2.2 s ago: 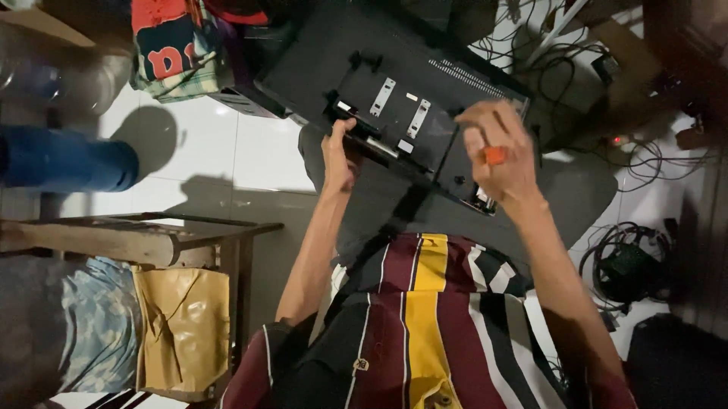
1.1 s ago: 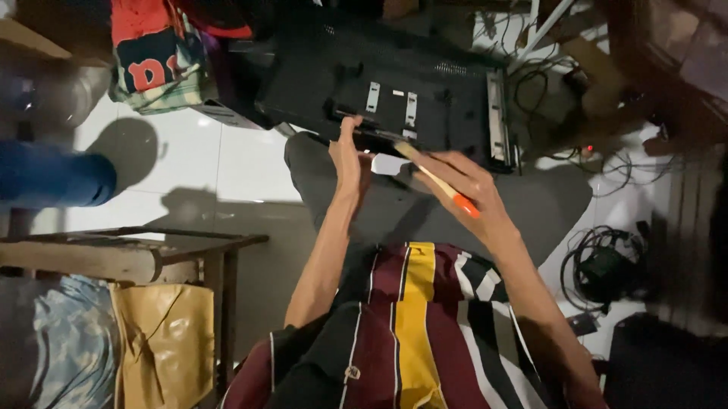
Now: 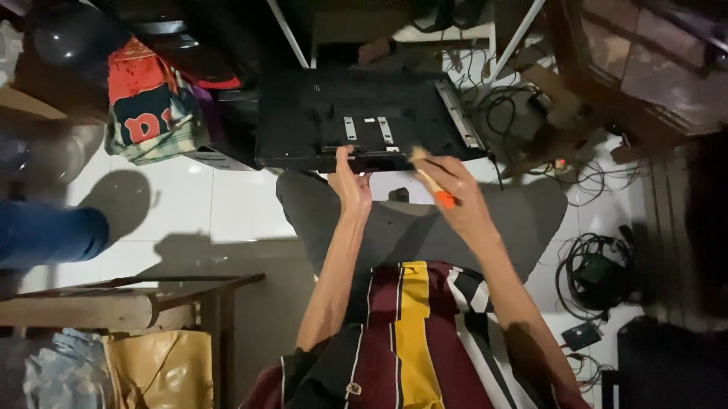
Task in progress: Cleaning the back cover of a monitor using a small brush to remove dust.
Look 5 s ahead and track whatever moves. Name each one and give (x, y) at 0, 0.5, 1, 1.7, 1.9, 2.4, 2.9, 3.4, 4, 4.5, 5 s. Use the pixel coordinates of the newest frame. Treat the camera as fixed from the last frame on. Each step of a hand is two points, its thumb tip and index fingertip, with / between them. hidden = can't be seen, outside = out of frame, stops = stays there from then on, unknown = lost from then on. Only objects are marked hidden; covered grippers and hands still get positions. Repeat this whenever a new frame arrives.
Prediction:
black plastic monitor back cover: (364, 118) (370, 117) (370, 119) (379, 104) (382, 107) (381, 103) (378, 105) (380, 100) (379, 101) (364, 108) (364, 103)
small brush with orange-tipped handle: (430, 180) (406, 189) (418, 182) (459, 183) (424, 175) (439, 168) (453, 164) (426, 165) (425, 168) (529, 163) (526, 160)
left hand: (354, 143)/(348, 146) (359, 144)/(348, 148) (354, 147)/(345, 149) (367, 137)/(355, 138) (370, 136)/(355, 137) (369, 131)/(356, 134) (367, 137)/(353, 138) (361, 133)/(350, 134) (357, 136)/(353, 137) (338, 144)/(337, 147) (341, 151)/(340, 147)
right hand: (418, 181)/(415, 167) (397, 183)/(392, 169) (410, 180)/(405, 164) (441, 171)/(440, 158) (412, 170)/(412, 158) (424, 163)/(422, 152) (435, 159)/(434, 149) (415, 160)/(416, 150) (409, 163)/(409, 150) (521, 145)/(520, 140) (517, 142)/(520, 134)

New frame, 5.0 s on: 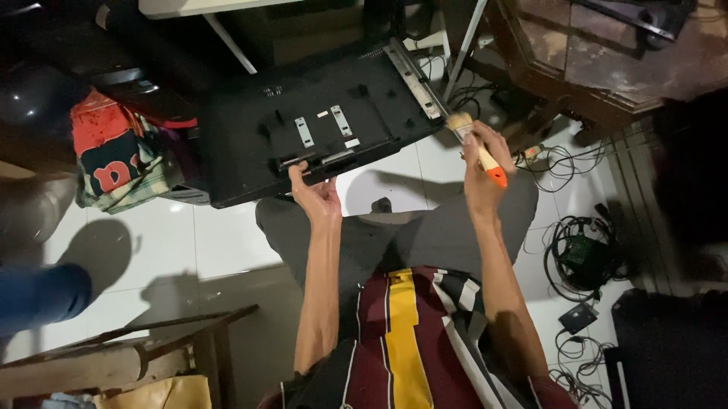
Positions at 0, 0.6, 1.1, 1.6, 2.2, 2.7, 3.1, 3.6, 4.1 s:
black plastic monitor back cover: (322, 117) (333, 120) (342, 118) (343, 122) (332, 127) (352, 124) (363, 137) (369, 137) (392, 153)
small brush with orange-tipped handle: (479, 151) (421, 168) (371, 180) (389, 174) (434, 146) (411, 154) (416, 164) (408, 142) (381, 149)
left hand: (306, 166)/(305, 162) (318, 155)/(314, 156) (332, 152)/(330, 154) (332, 151)/(329, 154) (324, 154)/(318, 155) (345, 153)/(337, 151) (384, 155)/(343, 151) (398, 159)/(365, 153) (412, 166)/(377, 158)
right hand: (467, 135)/(470, 128) (402, 161)/(404, 157) (358, 175)/(361, 169) (373, 167)/(374, 161) (406, 143)/(402, 136) (382, 170)/(390, 162) (387, 178)/(396, 171) (387, 135)/(388, 134) (358, 149)/(366, 150)

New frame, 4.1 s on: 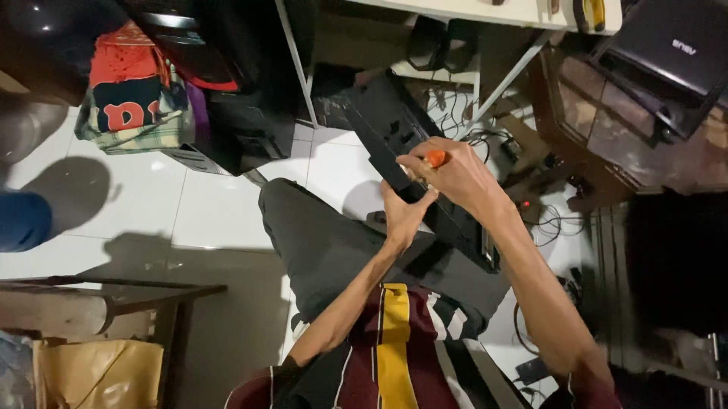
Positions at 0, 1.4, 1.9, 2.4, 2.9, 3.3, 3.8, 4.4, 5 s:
black plastic monitor back cover: (421, 170) (430, 176) (414, 161) (404, 155) (405, 159) (393, 149) (387, 144) (372, 134) (370, 130)
small brush with orange-tipped handle: (425, 164) (394, 101) (404, 142) (401, 157) (382, 127) (396, 159) (391, 172) (384, 180) (404, 191)
left hand: (440, 187)/(403, 171) (444, 197)/(407, 172) (425, 179)/(391, 155) (415, 179)/(384, 155) (417, 182)/(384, 155) (399, 182)/(372, 159) (377, 181)/(362, 158) (356, 142)/(344, 149) (349, 139)/(340, 144)
right hand: (405, 159)/(409, 162) (377, 108)/(396, 129) (391, 147)/(398, 156) (393, 160)/(406, 162) (367, 124)/(395, 146) (385, 153)/(397, 170) (379, 169)/(374, 174) (375, 180)/(374, 183) (393, 191)/(390, 192)

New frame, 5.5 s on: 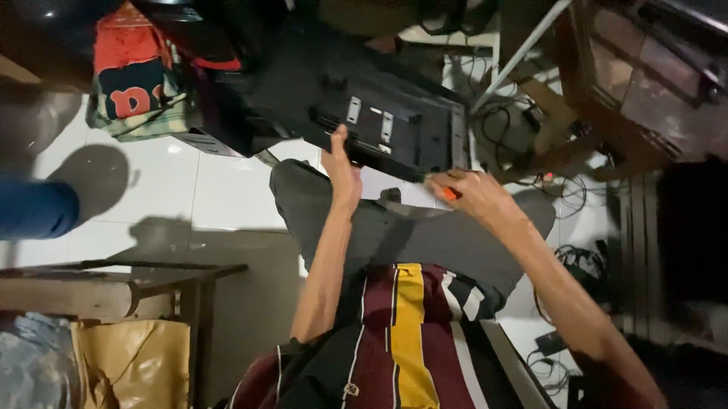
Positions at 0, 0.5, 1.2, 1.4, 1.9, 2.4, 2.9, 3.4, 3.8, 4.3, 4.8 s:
black plastic monitor back cover: (366, 105) (363, 102) (370, 105) (378, 113) (371, 103) (380, 108) (391, 113) (397, 116) (396, 117) (408, 115) (420, 120)
small brush with orange-tipped handle: (440, 187) (506, 167) (406, 157) (428, 127) (413, 167) (426, 152) (429, 132) (416, 144) (420, 159) (406, 150) (407, 125)
left hand: (341, 120)/(337, 125) (318, 137)/(325, 131) (318, 165)/(317, 170) (318, 168)/(317, 174) (316, 153)/(319, 153) (322, 153)/(322, 158) (332, 160)/(333, 163) (334, 167)/(343, 156) (334, 173)/(341, 162) (341, 166)/(351, 159) (345, 168)/(352, 177)
right hand: (433, 194)/(430, 185) (488, 158)/(481, 149) (405, 160)/(399, 152) (414, 132)/(410, 124) (406, 178)/(403, 175) (415, 162)/(411, 162) (421, 141)/(426, 142) (409, 146)/(407, 142) (405, 161)/(414, 160) (395, 163)/(393, 156) (394, 133)/(395, 132)

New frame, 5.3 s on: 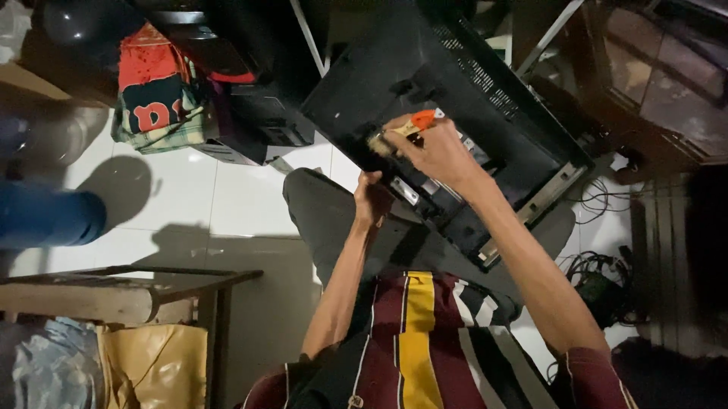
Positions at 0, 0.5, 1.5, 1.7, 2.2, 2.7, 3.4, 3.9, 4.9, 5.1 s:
black plastic monitor back cover: (446, 131) (458, 137) (470, 144) (470, 152) (475, 161) (474, 164) (483, 164) (479, 181) (449, 186) (434, 179)
small brush with orange-tipped handle: (402, 132) (361, 126) (378, 136) (374, 122) (373, 122) (372, 122) (389, 127) (433, 92) (467, 80) (456, 99)
left hand: (374, 171)/(384, 168) (388, 189)/(395, 168) (385, 188)/(390, 185) (382, 186)/(390, 181) (394, 192)/(407, 178) (389, 187)/(403, 177) (400, 185)/(411, 175) (400, 201)/(411, 172) (391, 203)/(379, 192) (380, 202)/(375, 186)
right hand: (389, 134)/(388, 131) (358, 146)/(375, 145) (366, 147)/(383, 156) (362, 134)/(369, 138) (361, 122)/(352, 117) (357, 122)/(357, 116) (368, 127)/(365, 115) (416, 97)/(415, 85) (458, 81)/(450, 66) (450, 102)/(445, 89)

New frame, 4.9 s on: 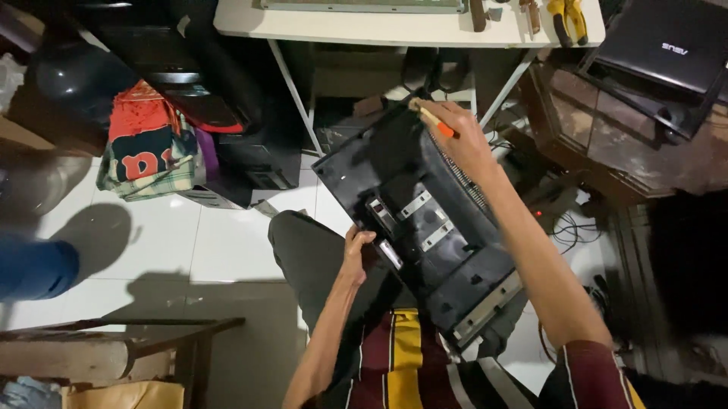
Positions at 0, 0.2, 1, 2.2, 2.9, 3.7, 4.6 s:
black plastic monitor back cover: (428, 214) (413, 208) (393, 200) (404, 210) (385, 208) (364, 208) (374, 201)
small brush with orange-tipped handle: (431, 119) (424, 136) (424, 126) (386, 151) (442, 208) (447, 214) (418, 149)
left hand: (374, 233)/(362, 224) (363, 233)/(358, 218) (348, 234)/(344, 224) (357, 243)/(355, 236) (356, 238)/(349, 229) (334, 242)/(326, 232) (330, 251)/(328, 230)
right hand: (423, 120)/(415, 108) (419, 138)/(413, 127) (406, 130)/(425, 145) (374, 150)/(367, 133) (443, 211)/(442, 208) (436, 216)/(442, 221) (403, 151)/(399, 144)

